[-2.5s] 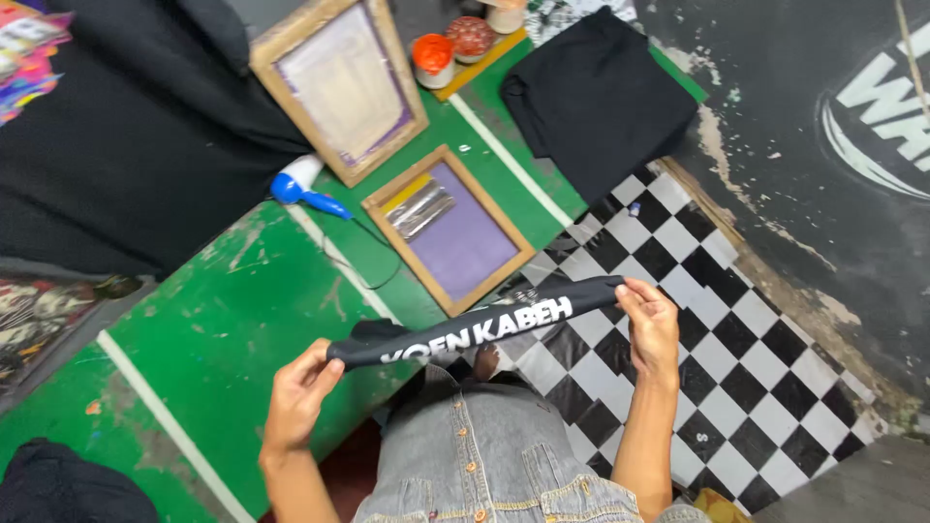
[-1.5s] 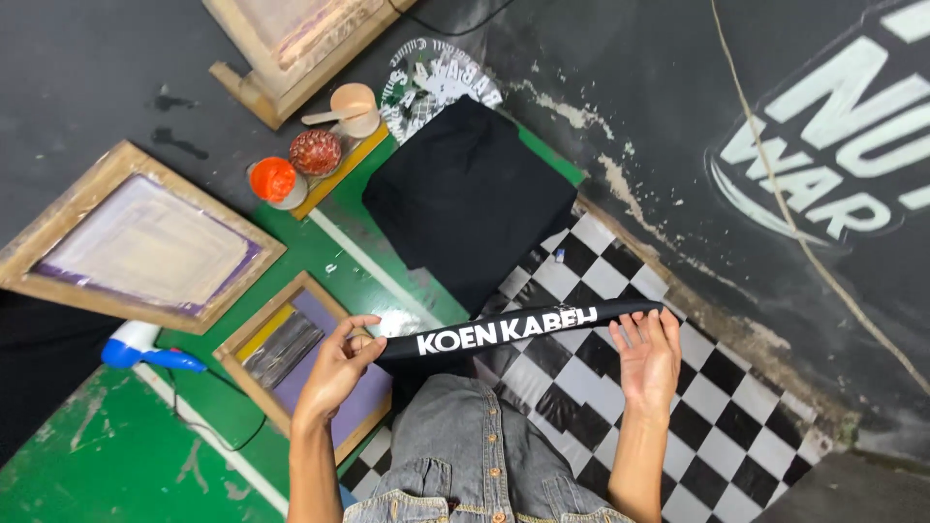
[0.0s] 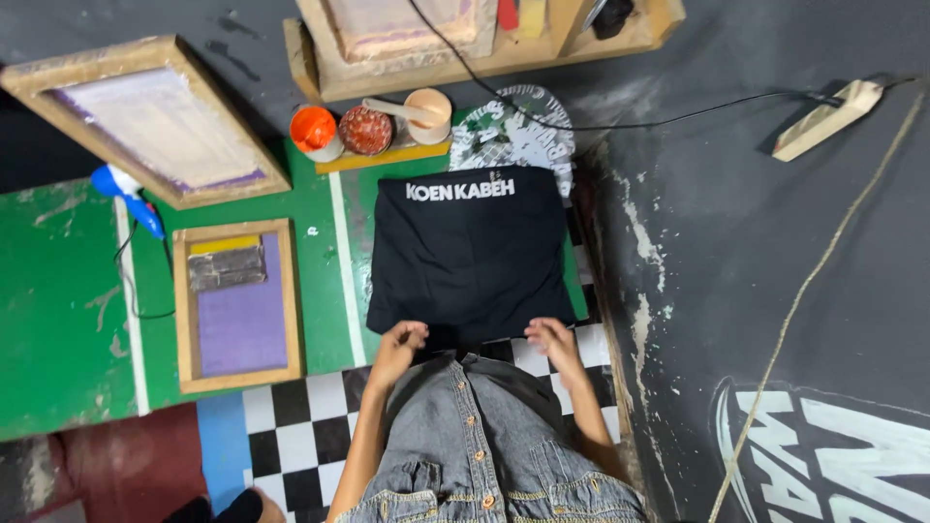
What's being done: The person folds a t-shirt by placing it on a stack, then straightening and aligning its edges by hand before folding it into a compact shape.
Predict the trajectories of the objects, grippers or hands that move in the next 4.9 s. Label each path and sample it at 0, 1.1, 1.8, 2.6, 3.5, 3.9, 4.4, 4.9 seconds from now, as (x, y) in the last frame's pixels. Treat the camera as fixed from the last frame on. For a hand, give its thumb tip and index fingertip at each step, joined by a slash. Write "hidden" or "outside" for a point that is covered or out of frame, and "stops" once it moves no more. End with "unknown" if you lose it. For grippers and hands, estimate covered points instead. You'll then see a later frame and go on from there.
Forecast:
black t-shirt with curved white lettering: outside outside outside outside outside (6, 349) outside outside
left hand: (420, 334)/(426, 328) (174, 466)/(190, 452) (5, 431)/(32, 413) outside outside outside outside outside
right hand: (537, 325)/(531, 323) (331, 364)/(328, 366) (163, 350)/(166, 351) outside outside (20, 412)/(47, 400) outside outside

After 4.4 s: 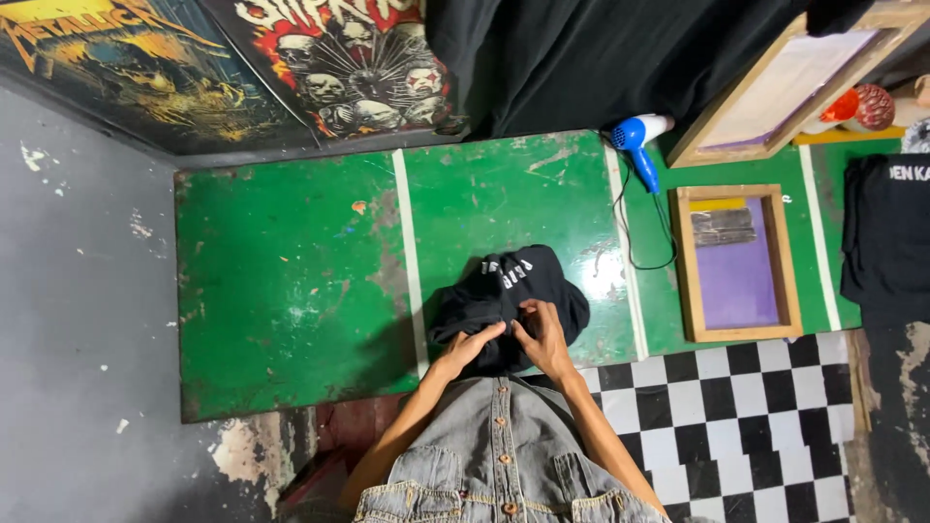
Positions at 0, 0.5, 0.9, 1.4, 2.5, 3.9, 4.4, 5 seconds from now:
black t-shirt with curved white lettering: (509, 302) (533, 307) (538, 325) (544, 327) (552, 296) (529, 290) (542, 281) (535, 272)
left hand: (501, 329)/(506, 329) (541, 312)/(537, 308) (548, 315)/(552, 312) (550, 335)/(544, 282) (555, 300)/(539, 269) (525, 315)/(519, 323) (496, 282)/(540, 276) (485, 282)/(493, 276)
right hand: (513, 324)/(521, 308) (561, 310)/(562, 321) (573, 314)/(569, 319) (562, 327)/(556, 286) (601, 318)/(583, 244) (553, 310)/(532, 337) (630, 261)/(569, 252) (547, 278)/(535, 270)

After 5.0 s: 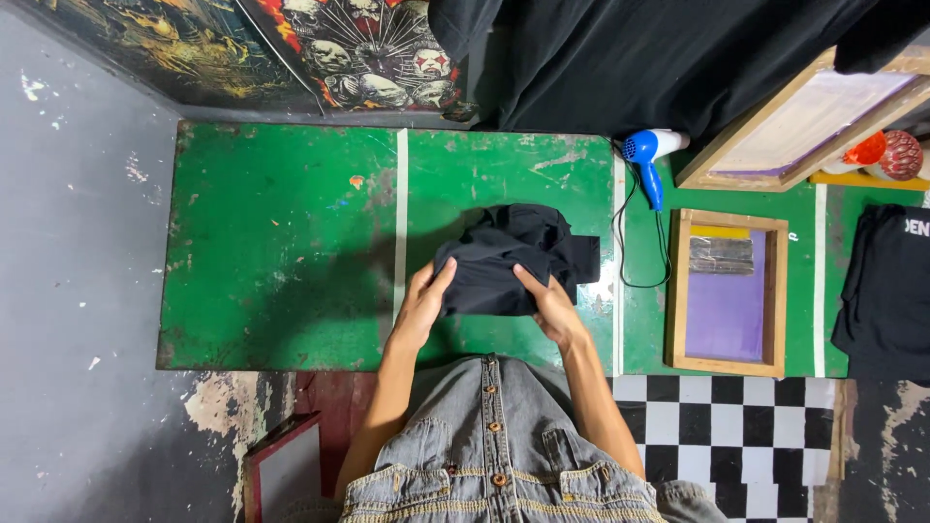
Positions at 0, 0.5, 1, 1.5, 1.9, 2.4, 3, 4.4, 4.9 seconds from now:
left hand: (453, 266)/(464, 261) (477, 296)/(482, 286) (478, 302)/(483, 295) (480, 292)/(480, 286) (489, 302)/(483, 278) (463, 290)/(462, 276) (439, 281)/(421, 257) (461, 287)/(471, 295) (483, 298)/(472, 321)
right hand: (516, 271)/(509, 262) (498, 294)/(494, 284) (496, 295)/(499, 277) (503, 290)/(505, 276) (491, 297)/(493, 284) (507, 295)/(505, 288) (544, 289)/(551, 272) (557, 282)/(502, 289) (510, 315)/(518, 293)

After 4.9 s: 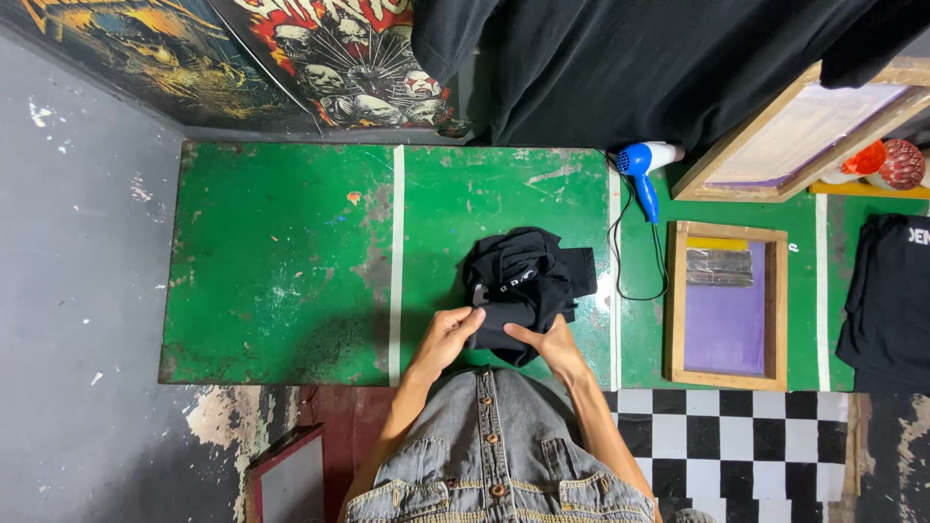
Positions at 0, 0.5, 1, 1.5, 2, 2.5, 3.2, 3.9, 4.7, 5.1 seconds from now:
left hand: (481, 312)/(470, 336) (490, 332)/(478, 331) (464, 330)/(457, 323) (477, 326)/(468, 281) (493, 327)/(489, 323) (506, 330)/(503, 324) (507, 331)/(506, 309) (489, 320)/(480, 318) (520, 340)/(529, 329) (517, 332)/(507, 327)
right hand: (508, 329)/(516, 307) (503, 333)/(507, 316) (545, 313)/(541, 303) (531, 322)/(527, 316) (522, 324)/(520, 323) (508, 345)/(519, 346) (509, 330)/(504, 324) (530, 315)/(532, 313) (531, 311)/(555, 293) (562, 306)/(563, 285)

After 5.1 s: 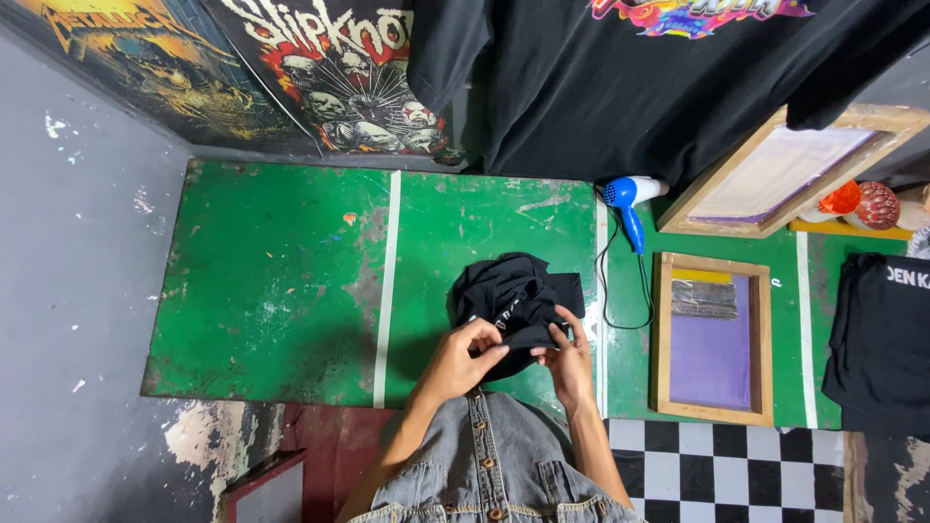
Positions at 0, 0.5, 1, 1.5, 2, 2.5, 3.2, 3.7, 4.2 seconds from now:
black t-shirt with curved white lettering: (509, 309) (505, 308) (510, 307) (503, 309) (508, 306) (516, 308) (505, 307) (479, 309) (486, 317)
left hand: (506, 350)/(496, 344) (494, 348)/(481, 314) (500, 346)/(502, 335) (457, 310)/(453, 298) (503, 356)/(501, 339) (514, 359)/(503, 355) (485, 362)/(482, 353) (435, 331)/(428, 319) (448, 346)/(439, 332)
right hand: (551, 329)/(553, 308) (547, 329)/(533, 325) (514, 357)/(511, 338) (523, 348)/(524, 341) (514, 342)/(510, 335) (518, 357)/(524, 345) (495, 340)/(502, 328) (529, 330)/(532, 319) (542, 327)/(539, 320)

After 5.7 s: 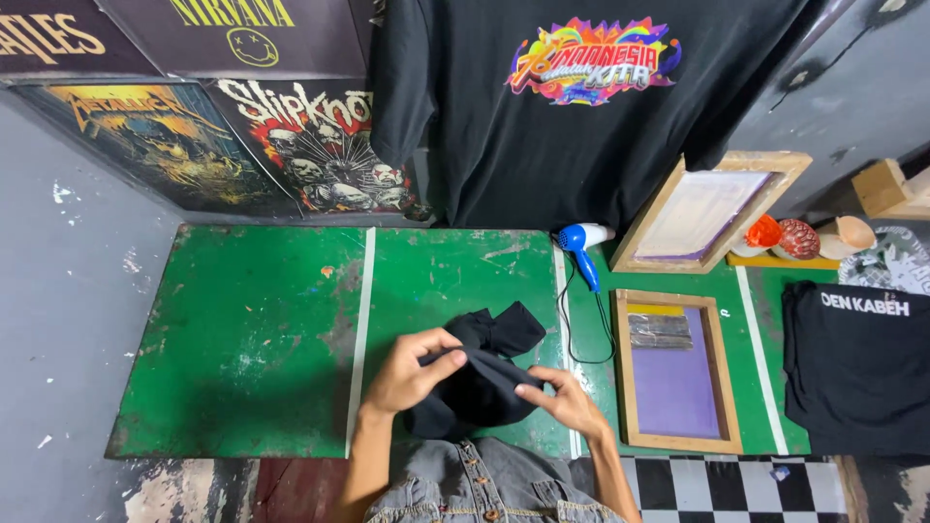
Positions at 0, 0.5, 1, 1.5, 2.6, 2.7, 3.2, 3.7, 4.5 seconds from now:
black t-shirt with curved white lettering: (477, 375) (470, 372) (468, 371) (462, 365) (453, 366) (453, 367) (467, 363) (479, 364) (475, 373)
left hand: (462, 358)/(461, 359) (419, 337)/(419, 350) (412, 330)/(413, 329) (476, 372)/(482, 363) (491, 362)/(485, 358) (480, 351)/(476, 349) (468, 372)/(466, 346) (501, 377)/(491, 369) (515, 405)/(504, 383)
right hand: (519, 392)/(521, 392) (557, 378)/(560, 373) (546, 370)/(548, 362) (509, 379)/(507, 367) (491, 386)/(495, 382) (492, 390)/(494, 391) (507, 390)/(505, 383) (516, 385)/(523, 393) (509, 393)/(511, 395)

